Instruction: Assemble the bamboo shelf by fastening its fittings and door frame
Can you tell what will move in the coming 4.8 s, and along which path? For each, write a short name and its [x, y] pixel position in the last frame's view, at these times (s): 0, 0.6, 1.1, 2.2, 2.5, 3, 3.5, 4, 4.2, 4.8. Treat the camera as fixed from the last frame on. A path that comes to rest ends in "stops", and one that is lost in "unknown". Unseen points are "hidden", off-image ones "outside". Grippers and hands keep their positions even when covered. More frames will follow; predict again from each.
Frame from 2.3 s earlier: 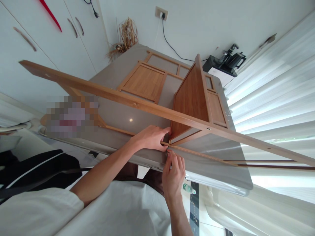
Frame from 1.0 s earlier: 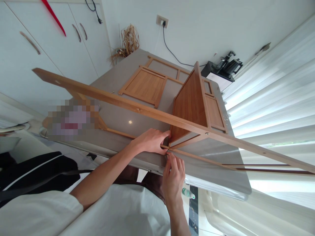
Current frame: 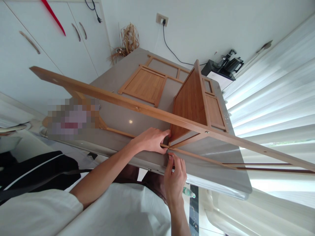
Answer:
bamboo shelf frame with attached panel: [185, 123] [185, 124] [184, 123] [185, 123] [185, 123] [185, 123] [186, 124] [185, 128] [183, 133] [184, 139]

